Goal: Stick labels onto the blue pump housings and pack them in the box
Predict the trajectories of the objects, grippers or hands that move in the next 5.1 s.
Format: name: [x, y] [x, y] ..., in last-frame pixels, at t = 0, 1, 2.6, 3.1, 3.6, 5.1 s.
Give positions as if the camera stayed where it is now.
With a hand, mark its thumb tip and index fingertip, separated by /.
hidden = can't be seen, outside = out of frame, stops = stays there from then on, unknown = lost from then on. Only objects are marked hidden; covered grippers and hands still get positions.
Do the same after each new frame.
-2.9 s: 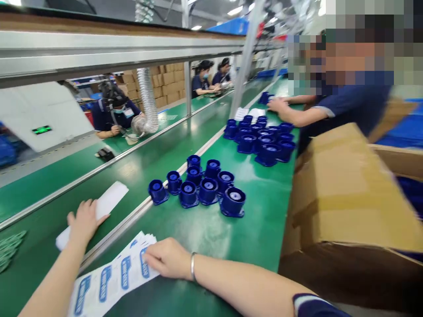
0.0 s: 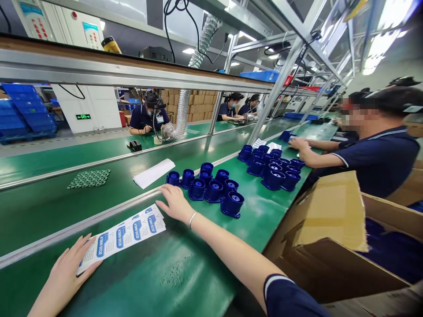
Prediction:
stack of label sheets: [124, 237] [127, 234] [127, 234] [129, 238] [125, 234] [123, 246]
single label sheet: [124, 239] [127, 235] [127, 235] [130, 240] [128, 246] [137, 275]
left hand: [95, 261]/[96, 238] [97, 261]/[96, 239] [96, 257]/[98, 237] [98, 268]/[97, 252] unknown
right hand: [157, 202]/[158, 190] [187, 174]/[189, 167] [205, 183]/[207, 177] [151, 249]/[146, 236] [155, 238]/[148, 229] [159, 259]/[162, 260]

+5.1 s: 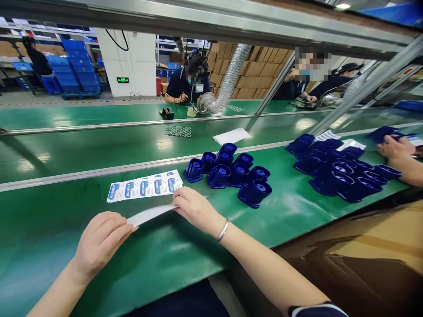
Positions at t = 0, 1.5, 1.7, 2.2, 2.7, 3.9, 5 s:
single label sheet: [152, 213] [173, 229] [172, 228] [172, 228] [162, 228] [164, 228] [154, 227]
left hand: [129, 228]/[133, 227] [144, 244]/[141, 254] [143, 245]/[140, 253] [142, 238]/[139, 248] [139, 242]/[137, 244] [142, 236]/[139, 246] [132, 235]/[127, 244]
right hand: [172, 208]/[175, 209] [168, 236]/[173, 241] [167, 237]/[171, 240] [164, 235]/[169, 238] [165, 238]/[170, 235] [186, 234]/[187, 232] [187, 222]/[191, 225]

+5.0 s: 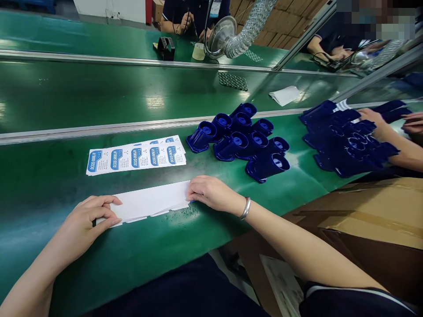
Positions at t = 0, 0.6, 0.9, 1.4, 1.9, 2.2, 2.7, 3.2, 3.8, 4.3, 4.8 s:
single label sheet: [147, 203] [151, 201] [150, 200] [153, 199] [155, 201] [155, 197] [141, 200] [171, 185] [177, 191] [175, 196] [177, 178]
blue and white label sticker: hidden hidden hidden hidden hidden hidden hidden [123, 192] [129, 200] [179, 181] [202, 88]
left hand: [120, 217]/[115, 225] [119, 217]/[115, 222] [118, 218]/[115, 222] [119, 213]/[114, 221] [117, 208]/[109, 220] [114, 203]/[110, 211] [95, 203]/[104, 196] [127, 206]/[123, 175] [134, 208]/[129, 190] [138, 219]/[136, 188] [124, 204]/[118, 173]
right hand: [187, 199]/[191, 201] [193, 199]/[198, 201] [191, 195]/[195, 197] [190, 193]/[199, 196] [191, 191]/[198, 193] [189, 186]/[195, 188] [189, 188]/[196, 186] [209, 166]/[213, 172] [130, 192]/[129, 183] [179, 187]/[174, 189] [191, 136]/[207, 95]

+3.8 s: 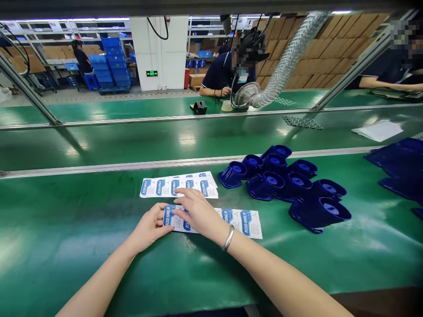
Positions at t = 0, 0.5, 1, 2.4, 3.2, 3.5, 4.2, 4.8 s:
single label sheet: [211, 221] [209, 226] [211, 208] stops
blue pump housing: [232, 174] [232, 174] [232, 170] hidden [175, 211] [180, 212] stops
blue and white label sticker: [172, 217] [216, 202] [235, 135] [200, 198] [198, 216] [201, 219] [197, 214] [197, 213]
left hand: [176, 225]/[172, 210] [176, 239]/[176, 209] [165, 222]/[164, 195] unknown
right hand: [173, 211]/[173, 203] [216, 206]/[213, 206] [226, 170]/[239, 140] [205, 200]/[203, 185] [193, 216]/[200, 212] [196, 215]/[199, 214] [192, 216]/[196, 211] [192, 215]/[194, 212]

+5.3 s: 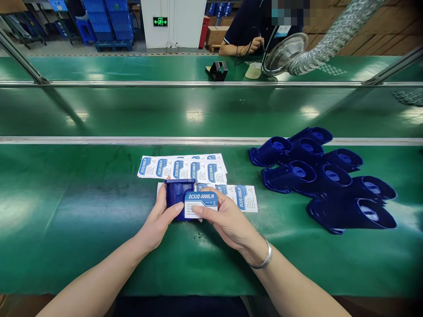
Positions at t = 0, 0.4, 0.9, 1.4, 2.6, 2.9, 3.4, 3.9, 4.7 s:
blue pump housing: [180, 199] [180, 199] [180, 199] [180, 198] [176, 200] [177, 197] [174, 197] [178, 199] [181, 209]
blue and white label sticker: [201, 204] [201, 205] [202, 205] [201, 205] [194, 204] [196, 199] [193, 205] [196, 209] [186, 219]
left hand: [180, 200]/[170, 176] [180, 200]/[171, 177] [180, 198]/[170, 175] [189, 207]/[171, 173] [183, 201]/[168, 178] [187, 209]/[170, 176] [177, 204]/[174, 182] [182, 208]/[177, 186] [172, 213]/[176, 194]
right hand: [194, 207]/[197, 200] [194, 207]/[197, 200] [194, 207]/[198, 202] [194, 207]/[197, 201] [193, 204]/[190, 197] [203, 196]/[198, 192] [208, 199]/[213, 206] [213, 199]/[223, 216] [204, 198]/[205, 200]

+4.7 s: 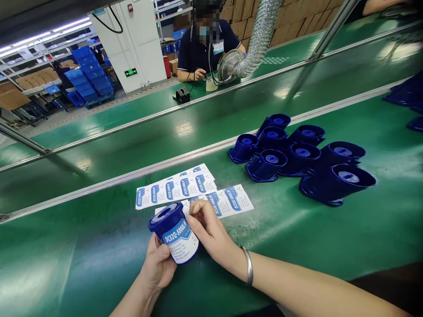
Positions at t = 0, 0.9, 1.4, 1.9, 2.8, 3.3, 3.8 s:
blue pump housing: [174, 233] [186, 231] [183, 217] [182, 220] [184, 232] [178, 242] [180, 231]
blue and white label sticker: [181, 241] [183, 232] [178, 219] [180, 223] [180, 235] [173, 248] [176, 235]
left hand: [167, 240]/[172, 219] [174, 220]/[189, 221] unknown
right hand: [190, 217]/[193, 218] [190, 209]/[182, 198] [176, 213]/[181, 186] [188, 210]/[181, 190] [195, 224]/[182, 207] [189, 248]/[172, 224] [191, 228]/[179, 208]

